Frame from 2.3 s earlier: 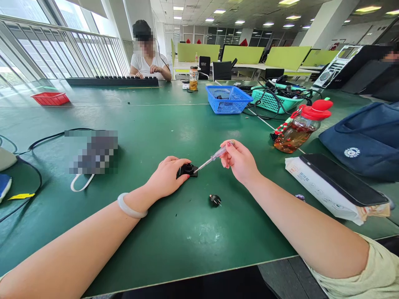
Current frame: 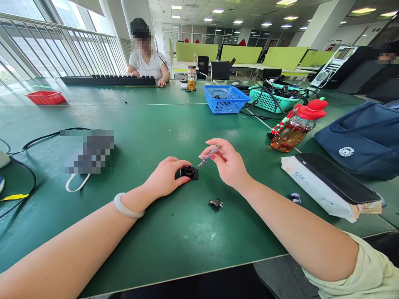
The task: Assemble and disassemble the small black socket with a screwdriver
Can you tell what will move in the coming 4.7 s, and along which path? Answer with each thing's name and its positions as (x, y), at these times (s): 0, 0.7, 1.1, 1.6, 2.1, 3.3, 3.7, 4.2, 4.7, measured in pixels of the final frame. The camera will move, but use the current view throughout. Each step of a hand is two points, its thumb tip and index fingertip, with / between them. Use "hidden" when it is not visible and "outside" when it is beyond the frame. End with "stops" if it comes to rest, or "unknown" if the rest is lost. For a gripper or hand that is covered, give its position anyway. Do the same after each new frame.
clear-handled screwdriver: (208, 157) (204, 161) (200, 169) (203, 170) (206, 160) (222, 154) stops
black socket core with metal contacts: (216, 204) (216, 204) (216, 204) (216, 204) (216, 204) hidden (204, 189) (204, 196) (210, 195)
left hand: (189, 177)/(191, 166) (190, 178)/(192, 167) (190, 178)/(192, 167) (190, 178)/(191, 168) (186, 170)/(191, 159) (210, 200)/(220, 203) (207, 192)/(207, 183) (201, 198)/(208, 190) (207, 196)/(211, 188)
right hand: (211, 152)/(206, 145) (202, 162)/(200, 153) (200, 171)/(196, 166) (201, 172)/(198, 167) (209, 158)/(209, 150) (227, 144)/(226, 137) stops

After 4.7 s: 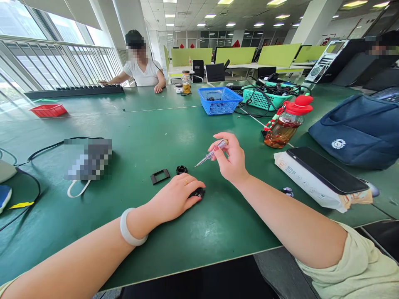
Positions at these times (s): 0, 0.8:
left hand: (200, 195)/(204, 188) (182, 172)/(183, 172)

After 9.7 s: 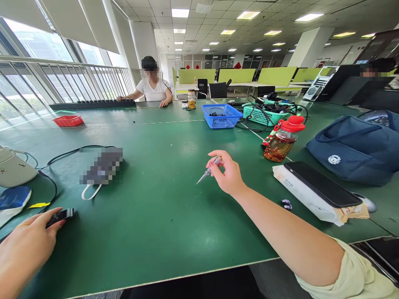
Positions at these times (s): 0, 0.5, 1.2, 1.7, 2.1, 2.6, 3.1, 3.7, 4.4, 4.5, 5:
small black socket: hidden hidden (160, 193) (190, 185) stops
right hand: (210, 163)/(208, 157) (210, 164)/(208, 158) (210, 162)/(210, 155) (212, 158)/(216, 150) (209, 162)/(213, 155) (204, 168)/(206, 161) (202, 172)/(200, 162) (203, 170)/(202, 159) (204, 169)/(204, 157) stops

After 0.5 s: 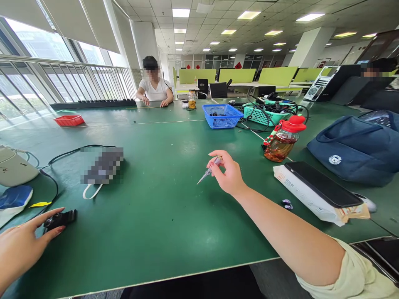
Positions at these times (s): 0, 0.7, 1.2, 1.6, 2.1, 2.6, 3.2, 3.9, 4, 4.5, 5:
small black socket: hidden (161, 192) (191, 184) stops
right hand: (211, 164)/(209, 158) (212, 162)/(211, 155) (213, 158)/(218, 150) (210, 162)/(215, 155) (205, 168)/(207, 161) (204, 172)/(202, 162) (204, 170)/(203, 159) (205, 169)/(205, 157) (205, 169)/(205, 157) (205, 169)/(205, 156) (209, 165)/(212, 152)

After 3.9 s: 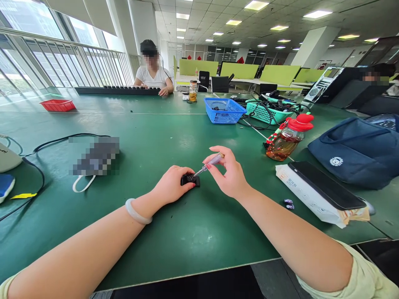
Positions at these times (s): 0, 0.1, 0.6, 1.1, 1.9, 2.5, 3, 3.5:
clear-handled screwdriver: (209, 164) (208, 165) (209, 165) (212, 164) (207, 167) (198, 176) (196, 188) (195, 188)
left hand: (193, 184)/(194, 178) (193, 184)/(194, 177) (193, 184)/(195, 177) (193, 184)/(194, 177) (192, 183)/(193, 175) (186, 177)/(188, 170) (130, 153)/(116, 151) unknown
right hand: (208, 165)/(209, 152) (208, 165)/(209, 152) (208, 165)/(210, 151) (213, 161)/(217, 147) (208, 168)/(207, 160) (204, 184)/(192, 192) (205, 194)/(192, 198) (198, 195)/(191, 197)

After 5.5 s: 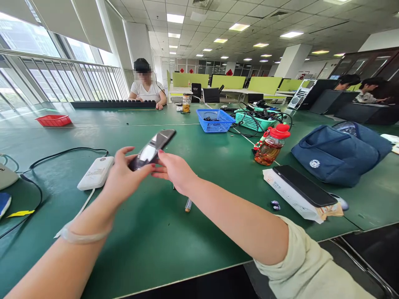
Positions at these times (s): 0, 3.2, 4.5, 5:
black smartphone: (152, 149) (279, 149) (273, 150) (273, 150)
white power bank with cable: (97, 173) (97, 173) hidden (92, 164)
left hand: (151, 165)/(133, 150) (158, 173)/(149, 155) unknown
right hand: (157, 152)/(150, 158) (285, 154)/(283, 151) (283, 178)/(297, 157) (128, 215)/(110, 205)

